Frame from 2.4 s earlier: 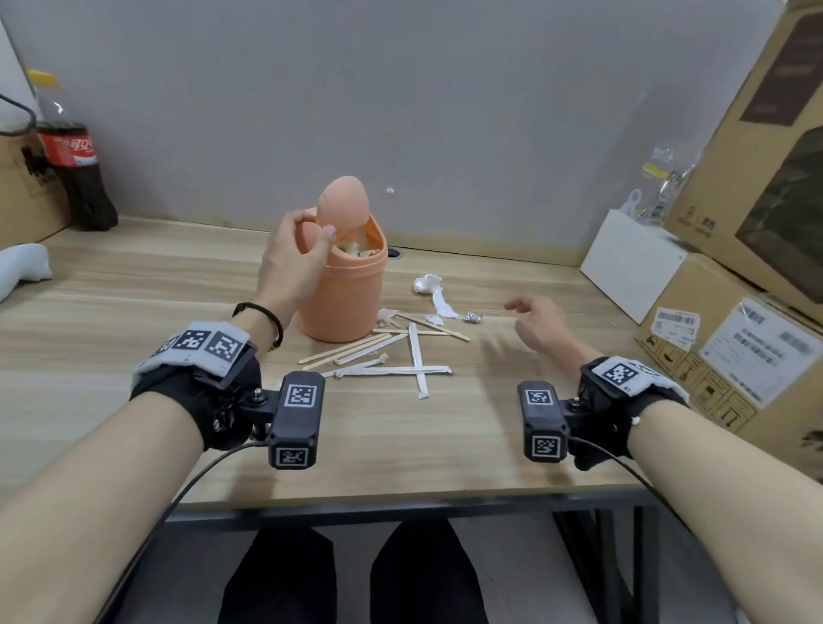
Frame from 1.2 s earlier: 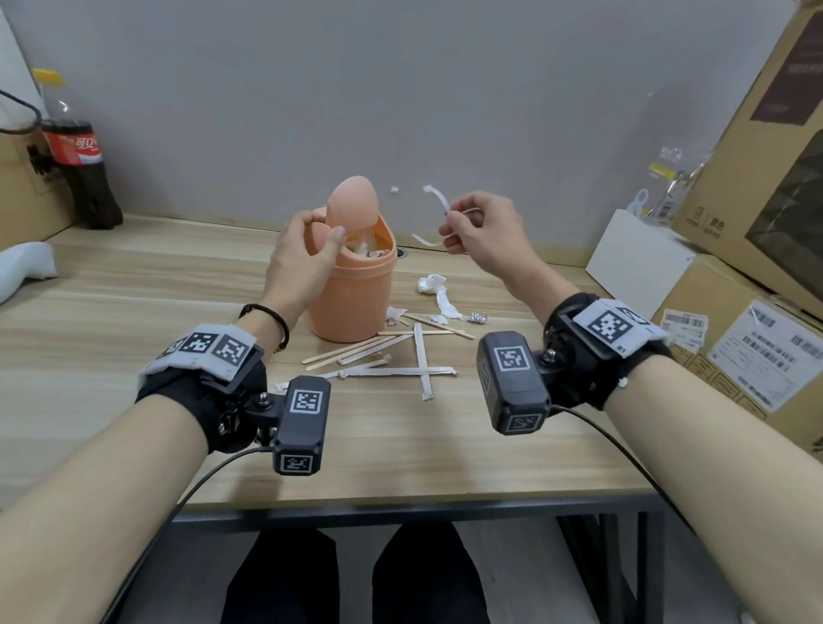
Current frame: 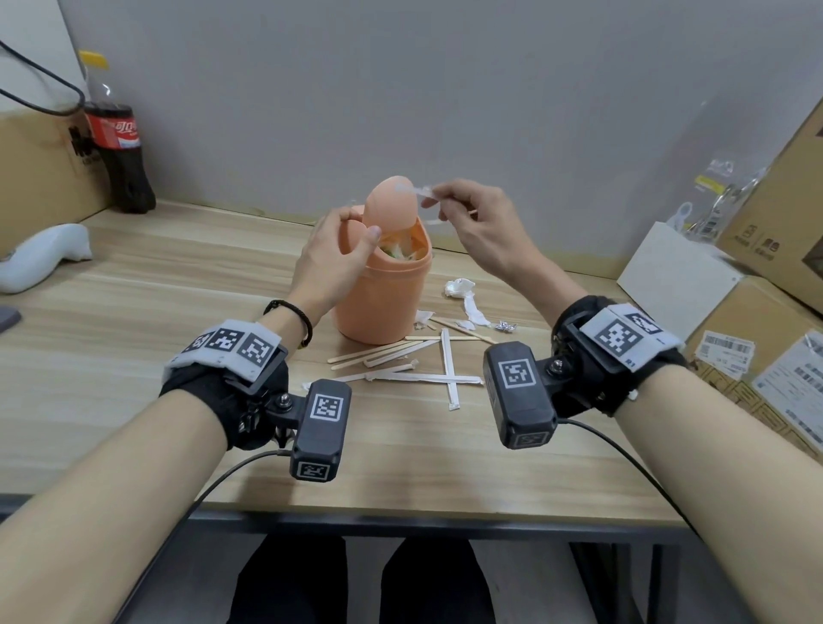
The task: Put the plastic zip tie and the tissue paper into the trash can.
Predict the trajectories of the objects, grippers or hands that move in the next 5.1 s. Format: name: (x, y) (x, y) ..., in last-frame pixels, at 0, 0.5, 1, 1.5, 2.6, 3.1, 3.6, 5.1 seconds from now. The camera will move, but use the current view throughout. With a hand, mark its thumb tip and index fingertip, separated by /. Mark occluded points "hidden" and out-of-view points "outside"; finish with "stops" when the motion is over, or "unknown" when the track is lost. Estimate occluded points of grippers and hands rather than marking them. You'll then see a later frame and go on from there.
white plastic zip tie: (422, 196) (403, 235) hidden hidden hidden hidden hidden hidden
crumpled white tissue: (464, 293) (464, 293) (464, 293) (464, 293) (464, 293) (464, 293) (460, 289) (446, 294)
right hand: (448, 199)/(425, 203) (433, 228)/(423, 247) (404, 243)/(394, 248) (476, 234)/(437, 233) (504, 316)/(497, 314) (478, 305)/(465, 305) (473, 310)/(468, 312) (455, 297)/(450, 301)

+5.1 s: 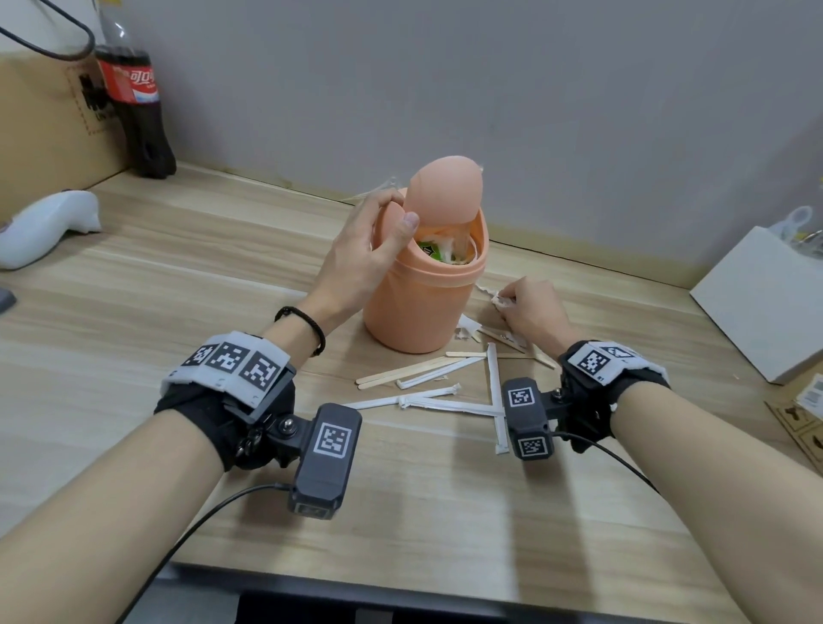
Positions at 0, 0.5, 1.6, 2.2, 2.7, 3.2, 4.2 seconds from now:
crumpled white tissue: (492, 297) (497, 207) (456, 244) (437, 249) (460, 249) stops
crumpled white paper scrap: (468, 325) (468, 325) (468, 325) (468, 325) (468, 325) (466, 328) (520, 263)
right hand: (504, 303)/(497, 306) (498, 210)/(497, 200) (490, 222)/(476, 201) (459, 252)/(429, 263) (475, 336)/(471, 337) (475, 337)/(475, 336) (514, 262)/(524, 256)

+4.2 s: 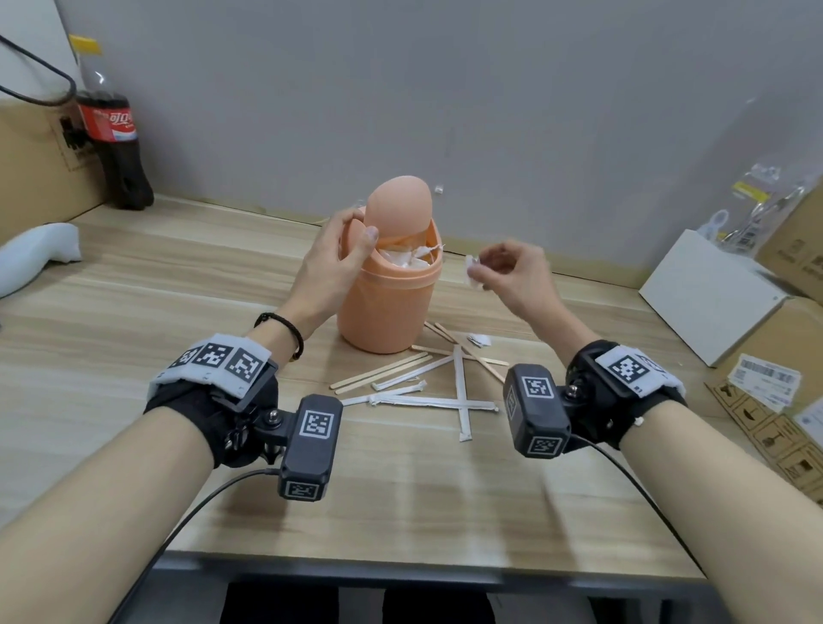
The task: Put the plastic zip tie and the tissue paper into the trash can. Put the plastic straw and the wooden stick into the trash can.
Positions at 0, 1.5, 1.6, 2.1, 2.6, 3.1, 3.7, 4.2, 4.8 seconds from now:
tiny white paper scrap: (480, 340) (475, 338) (479, 337) (440, 217) hidden hidden hidden hidden hidden
wrapped straw with wooden sticks: (462, 392) (462, 392) (462, 392) (462, 392) (462, 392) (462, 392) (486, 376) (503, 341) (504, 300)
right hand: (468, 268)/(476, 263) (477, 334)/(480, 340) (482, 333)/(485, 343) (443, 217)/(439, 224) (463, 235)/(430, 230) (456, 337)/(449, 335) (464, 358)/(464, 352) (501, 338)/(501, 349) (516, 269)/(504, 271)

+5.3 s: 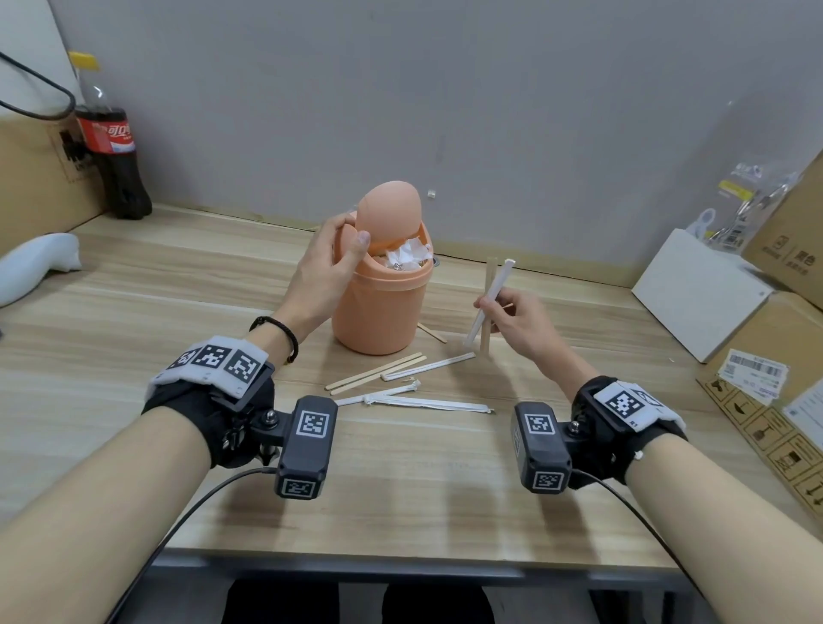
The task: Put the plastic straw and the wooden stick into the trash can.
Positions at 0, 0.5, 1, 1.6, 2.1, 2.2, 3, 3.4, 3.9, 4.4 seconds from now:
wrapped straw with wooden sticks: (489, 302) (468, 182) (425, 224) (431, 232) (408, 226) (398, 228) (389, 229) (432, 234) (435, 211) (437, 226)
left hand: (364, 229)/(361, 216) (363, 231)/(361, 219) (364, 232)/(360, 218) (366, 231)/(363, 218) (365, 230)/(362, 219) (365, 231)/(363, 221) (339, 229)/(362, 220) (339, 230)/(361, 219) (349, 229)/(363, 219) (362, 230)/(369, 217)
right hand: (481, 297)/(473, 307) (460, 180)/(455, 190) (417, 230)/(418, 237) (428, 224)/(441, 244) (399, 245)/(412, 233) (382, 253)/(404, 237) (384, 232)/(382, 238) (437, 210)/(438, 217) (443, 185)/(442, 192) (432, 225)/(430, 238)

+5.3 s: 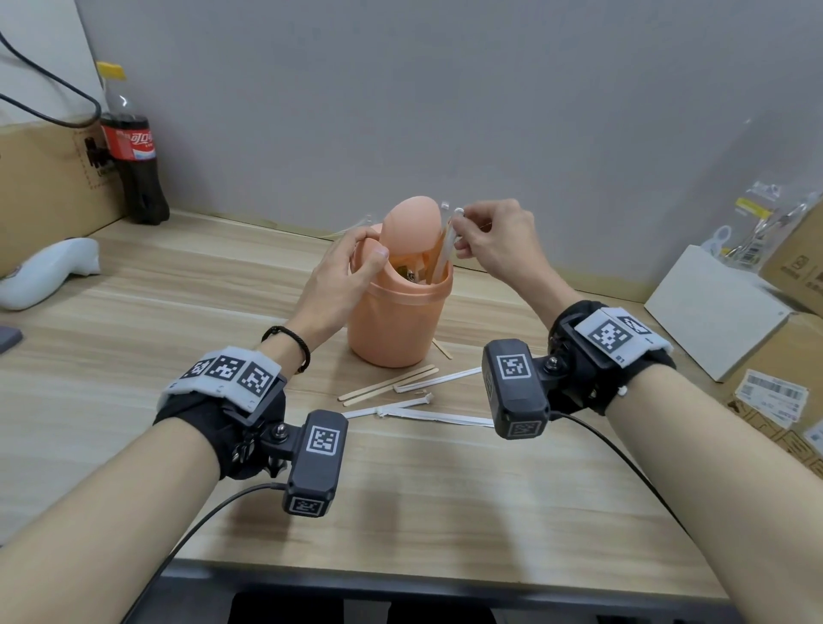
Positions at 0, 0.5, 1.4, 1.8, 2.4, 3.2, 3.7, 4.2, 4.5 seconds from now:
wrapped straw with wooden sticks: (446, 244) (442, 247) (439, 260) (442, 244) (434, 262) stops
right hand: (460, 213)/(458, 233) (450, 217)/(438, 220) (448, 249)/(445, 247) (459, 199)/(451, 210) (448, 240)/(440, 248) (453, 242)/(439, 239) (445, 243)/(434, 232) (445, 249)/(442, 245) (432, 254)/(437, 237)

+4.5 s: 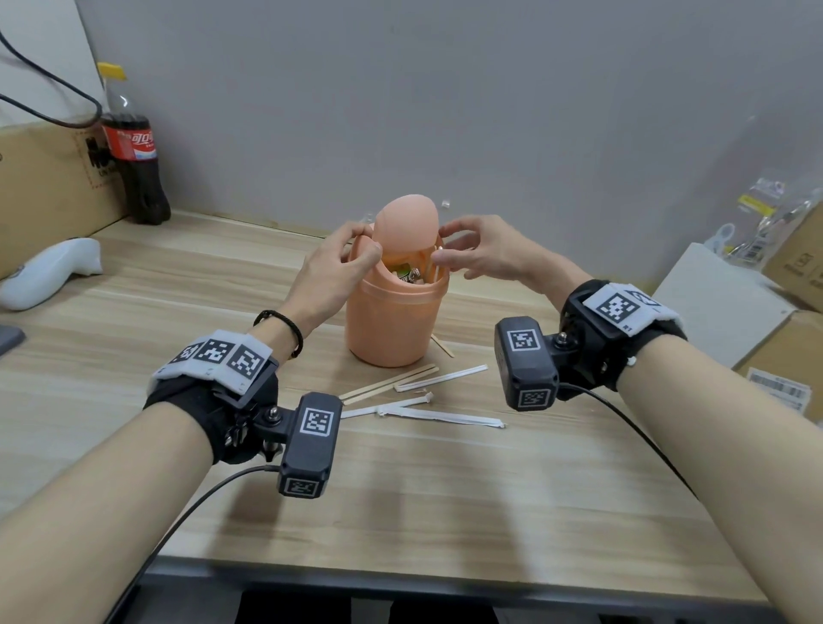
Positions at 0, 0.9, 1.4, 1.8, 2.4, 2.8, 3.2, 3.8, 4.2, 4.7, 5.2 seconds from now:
white paper-wrapped straw: (441, 377) (441, 377) (441, 377) (441, 377) (441, 377) (441, 377) (417, 404) (447, 392) (433, 401) (485, 409) (488, 418)
white paper-wrapped straw: (441, 417) (441, 417) (441, 417) (441, 417) (441, 417) (441, 417) (441, 417) (441, 417) (441, 417) (441, 417) (514, 417)
white paper-wrapped straw: (378, 408) (378, 408) (378, 408) (378, 408) (378, 408) (378, 408) (371, 416) (440, 409) stops
flat wooden stick: (392, 385) (392, 385) (392, 385) (392, 385) (392, 385) (392, 385) (384, 405) (398, 404) stops
left hand: (375, 240)/(379, 233) (377, 243)/(381, 241) (379, 246)/(381, 247) (374, 250)/(377, 250) (375, 246)/(379, 234) (374, 246)/(372, 228) (374, 246)/(375, 231) stops
right hand: (432, 253)/(437, 236) (433, 252)/(434, 240) (433, 259)/(427, 238) (428, 272)/(424, 250) (452, 256)/(452, 279) (432, 394)/(417, 373) (418, 407)/(419, 396) (464, 393)/(465, 387) (429, 395)/(426, 395) (459, 386)/(448, 395) (453, 411)/(458, 403)

